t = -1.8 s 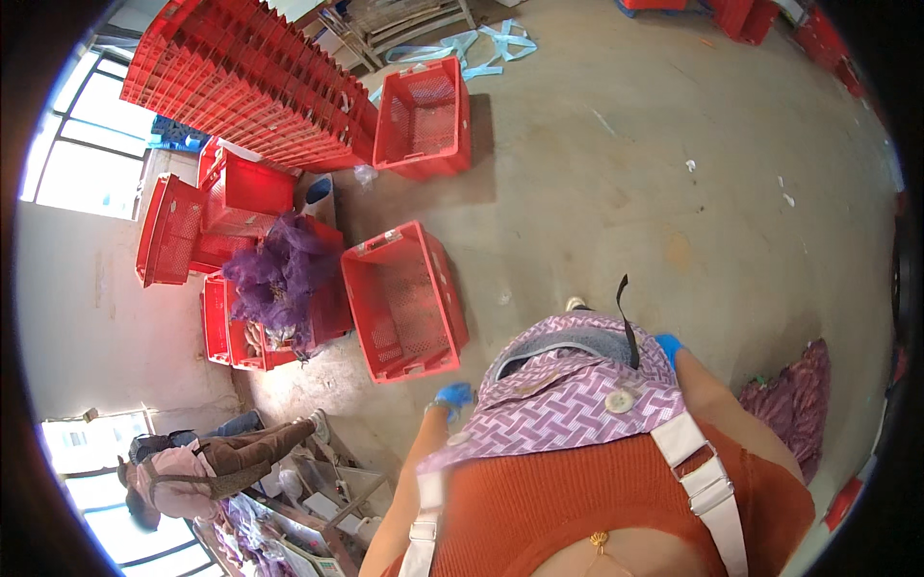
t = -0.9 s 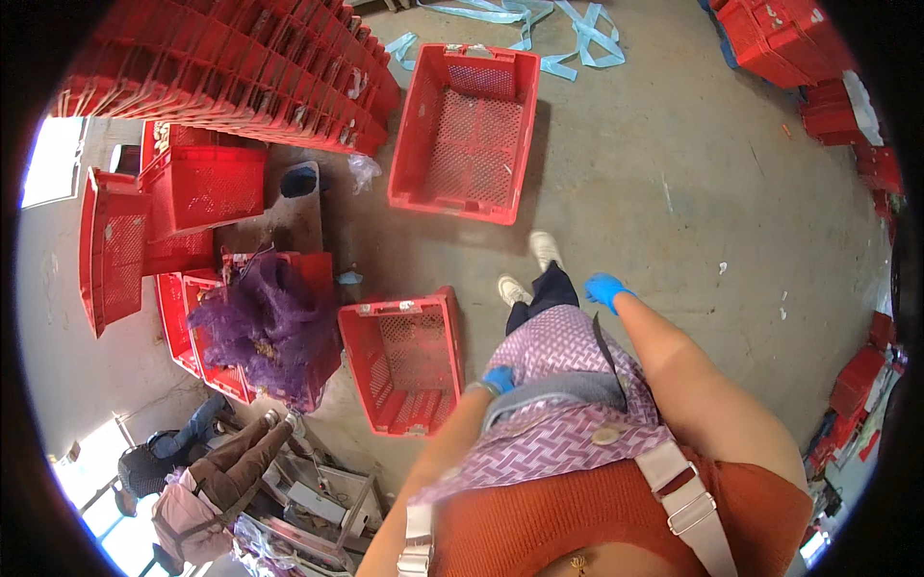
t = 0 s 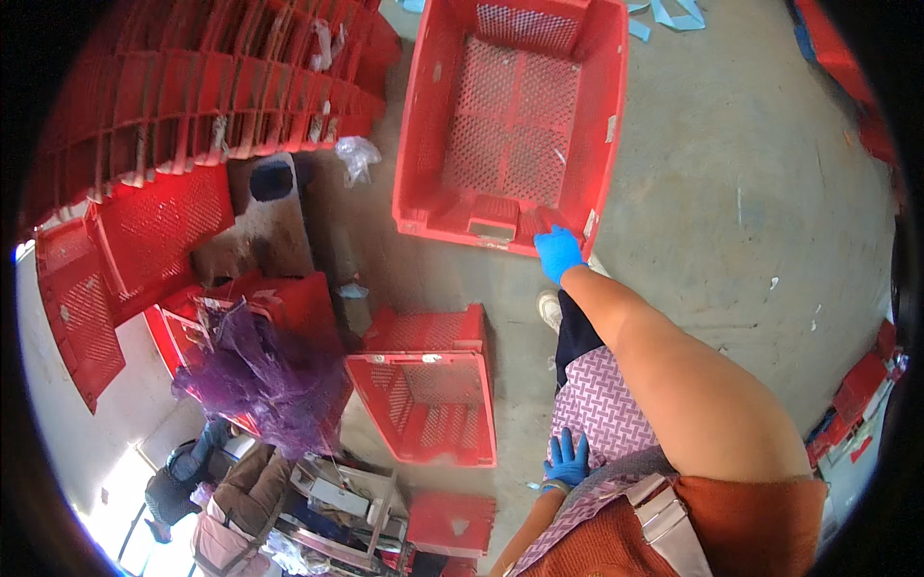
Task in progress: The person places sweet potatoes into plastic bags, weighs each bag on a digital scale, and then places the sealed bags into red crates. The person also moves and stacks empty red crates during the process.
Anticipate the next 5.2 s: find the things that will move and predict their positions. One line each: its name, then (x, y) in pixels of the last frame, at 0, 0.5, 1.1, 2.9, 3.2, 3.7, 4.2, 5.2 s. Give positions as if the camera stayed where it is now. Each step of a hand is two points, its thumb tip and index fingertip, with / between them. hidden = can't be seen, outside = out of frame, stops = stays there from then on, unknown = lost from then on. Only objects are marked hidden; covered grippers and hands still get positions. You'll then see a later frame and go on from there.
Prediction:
empty red plastic crate: (511, 123) (541, 169) outside outside outside (453, 569) (454, 562) outside
right hand: (547, 248)/(545, 244) (614, 224)/(612, 211) outside outside outside (435, 558)/(437, 555) (414, 561)/(415, 557) outside

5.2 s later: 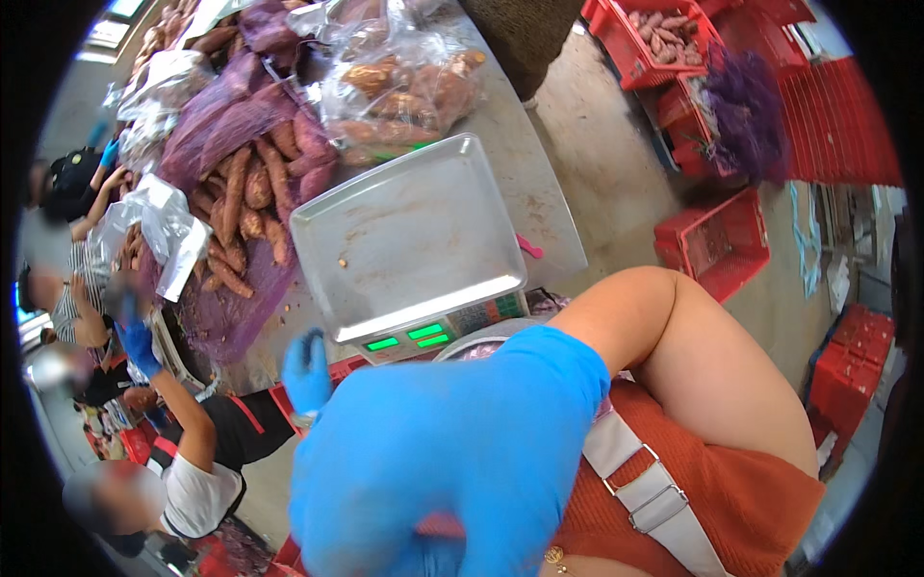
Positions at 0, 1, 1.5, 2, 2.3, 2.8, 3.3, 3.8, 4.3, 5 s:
clear plastic bag of sweet potatoes: (401, 98) (381, 95) (317, 79) (332, 343) (276, 370) (351, 317) (369, 298) (366, 299) (373, 291) (365, 286)
left hand: (323, 340)/(318, 326) (285, 126)/(285, 124) (239, 78)/(204, 39) (154, 165)/(167, 159) (134, 268)/(156, 255) (276, 366)/(294, 341) (298, 330)/(278, 305) (326, 351)/(273, 315) (298, 364)/(303, 358) (266, 383)/(260, 346)
right hand: outside/(420, 545) (413, 15)/(405, 24) unknown

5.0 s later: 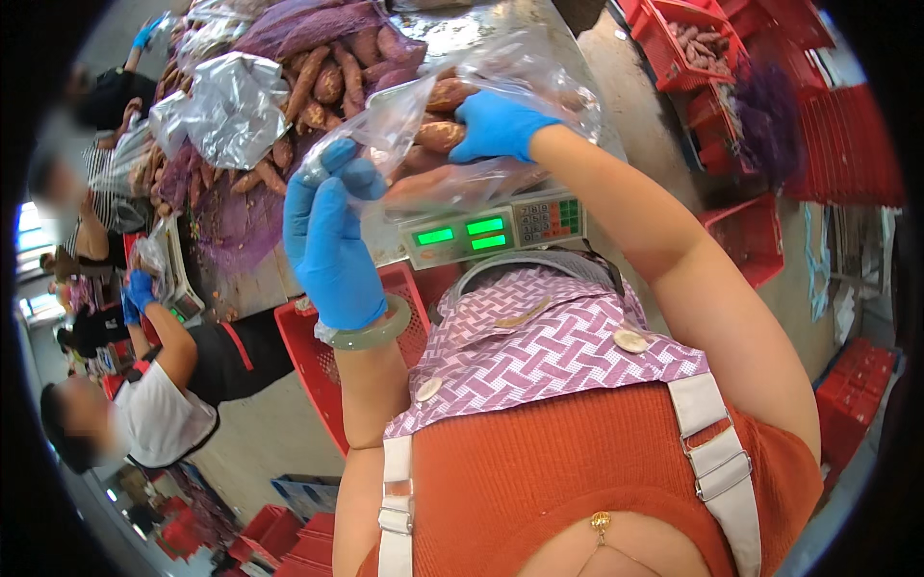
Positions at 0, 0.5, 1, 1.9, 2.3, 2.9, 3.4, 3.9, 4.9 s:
clear plastic bag of sweet potatoes: (462, 137) (447, 136) (430, 160) (480, 117) (485, 121) (453, 107) (458, 122) (478, 124) (478, 114)
long thin sweet potato: hidden hidden (534, 82) outside (487, 23) (505, 27) stops
small sweet potato: hidden hidden hidden outside (489, 0) hidden hidden hidden hidden
left hand: (324, 189)/(331, 150) (335, 183)/(336, 145) (341, 186)/(341, 149) (361, 231)/(350, 214) (368, 250)/(360, 234) (352, 173)/(319, 128) (377, 154)/(335, 112) (393, 150)/(378, 129) (349, 178)/(342, 93)
right hand: (463, 150)/(478, 129) (458, 185)/(455, 147) (555, 149)/(528, 110) (550, 10)/(551, 1) (493, 14)/(502, 8) (516, 125)/(495, 97) (593, 77)/(602, 2) (625, 110)/(640, 99) (485, 107)/(475, 94)

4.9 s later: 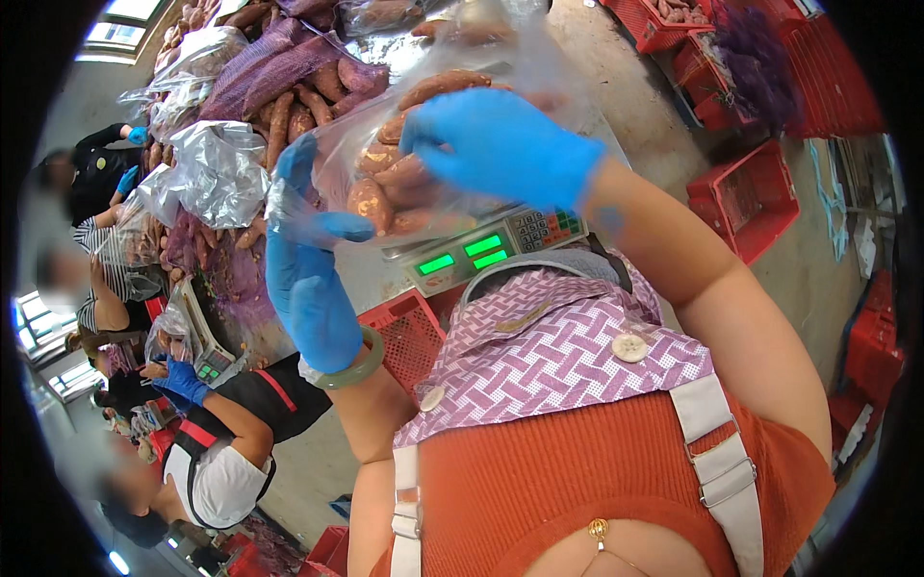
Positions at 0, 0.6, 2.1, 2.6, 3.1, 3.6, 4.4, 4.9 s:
clear plastic bag of sweet potatoes: (433, 156) (429, 169) (429, 166) (432, 166) (431, 173) (457, 159) (449, 156) (459, 157)
left hand: (312, 277)/(291, 179) (329, 295)/(298, 220) (334, 271)/(301, 201) (351, 253)/(324, 198) (351, 245)/(343, 204) (308, 280)/(345, 237) (321, 228)/(322, 158) (442, 175)/(444, 128)
right hand: (441, 142)/(429, 129) (471, 168)/(469, 143) (431, 125)/(410, 97) (474, 131)/(456, 119) (493, 102)/(491, 42) (618, 46)/(596, 47) (535, 95)/(495, 55) (466, 114)/(428, 81)

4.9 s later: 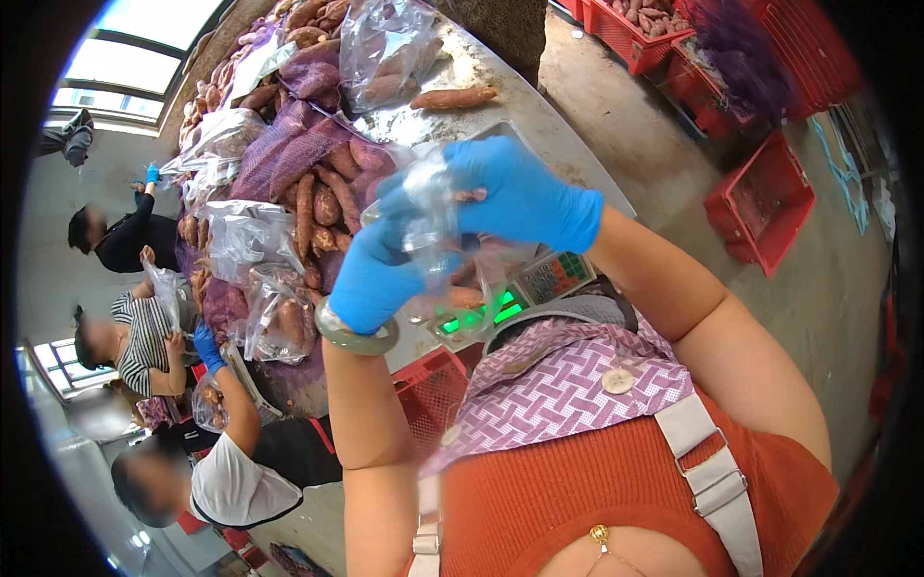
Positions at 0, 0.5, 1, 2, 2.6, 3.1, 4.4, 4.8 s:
clear plastic bag of sweet potatoes: (455, 238) (457, 242) (434, 251) (460, 222) (466, 222) (453, 219) (450, 247) (451, 234)
long thin sweet potato: (453, 98) (453, 98) (453, 98) (453, 98) (453, 98) (457, 101) (512, 40) (484, 102)
short tapered sweet potato: hidden hidden hidden (486, 53) (437, 130) stops
left hand: (441, 256)/(440, 214) (343, 331)/(336, 271) (351, 323)/(316, 262) (341, 359)/(314, 309) (372, 403)/(349, 366) (373, 383)/(337, 348) (373, 362)/(355, 330) (385, 383)/(350, 358)
right hand: (452, 205)/(417, 182) (602, 114)/(577, 87) (464, 173)/(451, 167) (485, 49)/(455, 45) (442, 130)/(432, 119) (483, 103)/(486, 95) (553, 30)/(549, 41) (511, 107)/(511, 97)

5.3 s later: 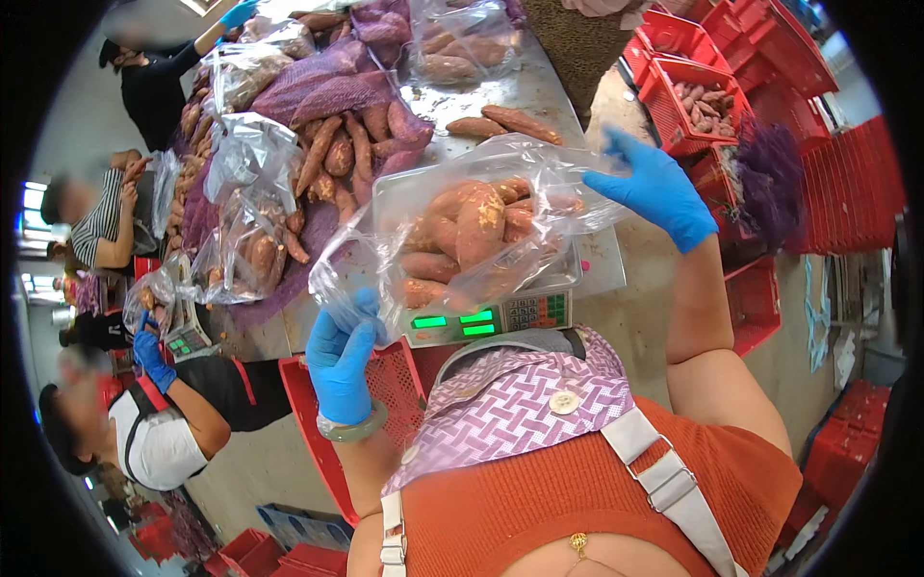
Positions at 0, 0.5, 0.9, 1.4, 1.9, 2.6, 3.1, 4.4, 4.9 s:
clear plastic bag of sweet potatoes: (469, 238) (454, 272) (483, 263) (462, 227) (478, 229) (479, 266) (493, 216) (338, 350) (385, 408)
left hand: (368, 329)/(358, 293) (408, 255)/(431, 218) (485, 220)/(488, 189) (393, 168)/(400, 162) (409, 133)/(416, 137) (484, 227)/(486, 200) (423, 174)/(425, 166) (321, 332)/(335, 326) (384, 395)/(389, 405)
right hand: (605, 164)/(612, 130) (553, 187)/(542, 186) (503, 159)/(480, 126) (547, 231)/(542, 234) (551, 249)/(551, 254) (474, 185)/(455, 153) (573, 245)/(565, 235) (522, 197)/(509, 191) (464, 293)/(449, 294)

